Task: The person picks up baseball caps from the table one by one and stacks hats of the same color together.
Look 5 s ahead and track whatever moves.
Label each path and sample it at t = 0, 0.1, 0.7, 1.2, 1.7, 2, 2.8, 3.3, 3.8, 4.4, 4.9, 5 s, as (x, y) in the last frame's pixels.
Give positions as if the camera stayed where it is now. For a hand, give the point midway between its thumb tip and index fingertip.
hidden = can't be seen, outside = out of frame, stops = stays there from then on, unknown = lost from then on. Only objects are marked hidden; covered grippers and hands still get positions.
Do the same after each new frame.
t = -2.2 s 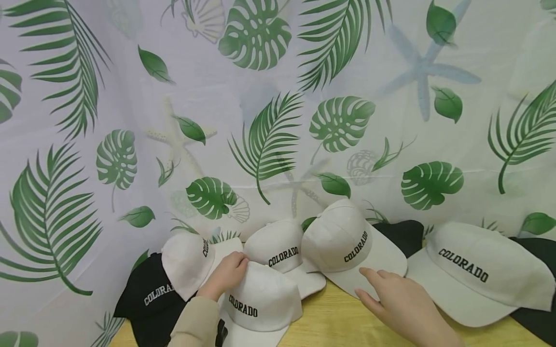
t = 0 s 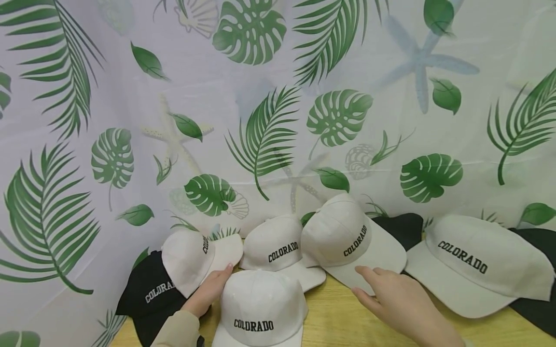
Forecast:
white COLORADO baseball cap: (261, 312) (261, 313) (259, 315) (265, 317) (267, 315) (267, 316) (294, 321) stops
white COLORADO baseball cap: (349, 242) (349, 242) (349, 242) (349, 242) (349, 242) (349, 242) (349, 242) (349, 242) (353, 243) (353, 241) (359, 254) (356, 259)
left hand: (247, 264) (248, 266) (258, 260) (274, 269) (272, 266) (273, 263) (308, 228) (315, 217) (321, 218) (335, 204) (338, 206) (335, 209)
right hand: (357, 271) (356, 272) (354, 274) (355, 274) (356, 273) (356, 273) (364, 278) (370, 274) (373, 270) (379, 265) (395, 248) (401, 245)

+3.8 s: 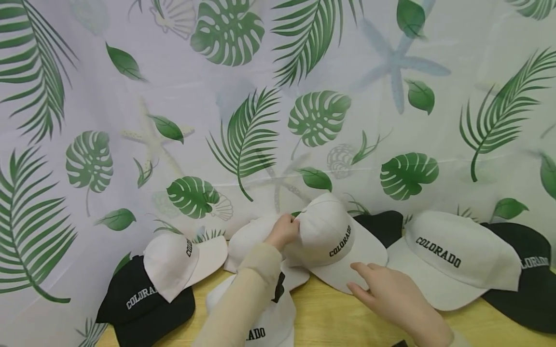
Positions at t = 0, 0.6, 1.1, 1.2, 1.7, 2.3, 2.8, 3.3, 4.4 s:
white COLORADO baseball cap: (334, 241) (331, 239) (334, 252) (330, 257) (291, 289) (249, 306) (247, 309) stops
left hand: (305, 218) (316, 203) (318, 206) (315, 208) (280, 228) (247, 252) (244, 257) (243, 257) (230, 269)
right hand: (352, 267) (358, 262) (372, 245) (378, 242) (361, 248) (331, 269) (309, 272) (289, 262) (293, 267)

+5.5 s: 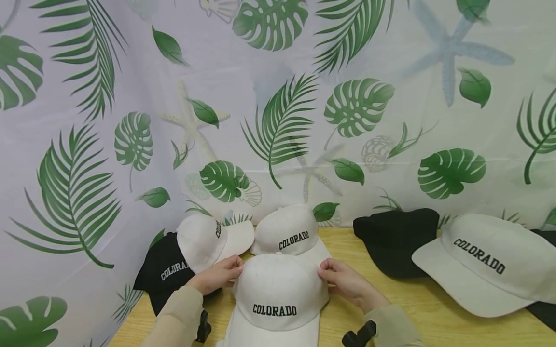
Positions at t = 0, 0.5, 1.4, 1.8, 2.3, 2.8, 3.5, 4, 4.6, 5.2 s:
left hand: (255, 262) (254, 267) (255, 263) (254, 262) (255, 263) (273, 241) (279, 241) (276, 241) (214, 224) (198, 241)
right hand: (324, 263) (325, 260) (302, 278) (284, 343) (276, 339) (275, 338) (273, 334) unknown

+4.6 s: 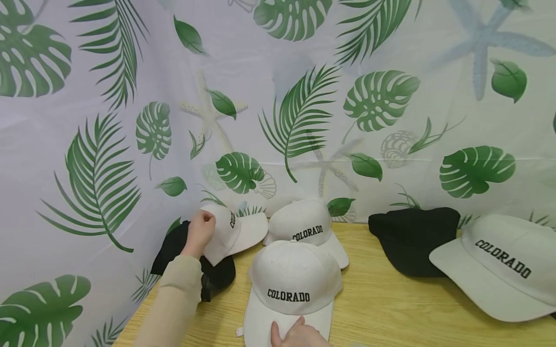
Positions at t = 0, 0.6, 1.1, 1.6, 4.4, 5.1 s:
white COLORADO baseball cap: (225, 230) (224, 230) (224, 228) (237, 219) (291, 285) (290, 291)
left hand: (228, 216) (213, 232) (221, 215) (239, 199) (278, 234) (278, 239)

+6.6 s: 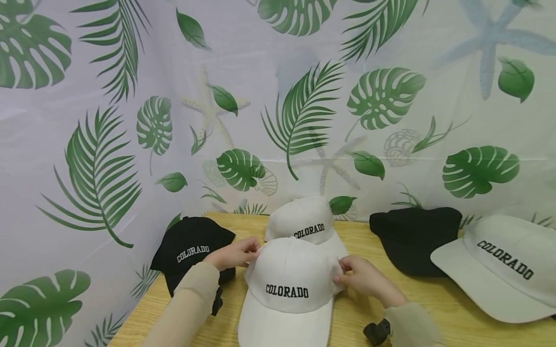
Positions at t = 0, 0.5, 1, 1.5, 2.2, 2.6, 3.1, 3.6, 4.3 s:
left hand: (270, 248) (265, 254) (288, 230) (292, 228) (296, 234) (297, 233) (292, 228) (281, 247) (294, 254)
right hand: (342, 268) (344, 270) (343, 269) (342, 270) (342, 270) (337, 261) (314, 266) stops

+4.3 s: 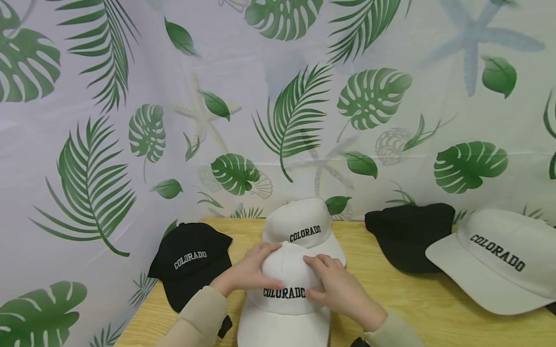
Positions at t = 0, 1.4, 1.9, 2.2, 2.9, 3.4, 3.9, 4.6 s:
right hand: (312, 267) (344, 258) (341, 256) (338, 251) (335, 236) (329, 223) (328, 222) (326, 218)

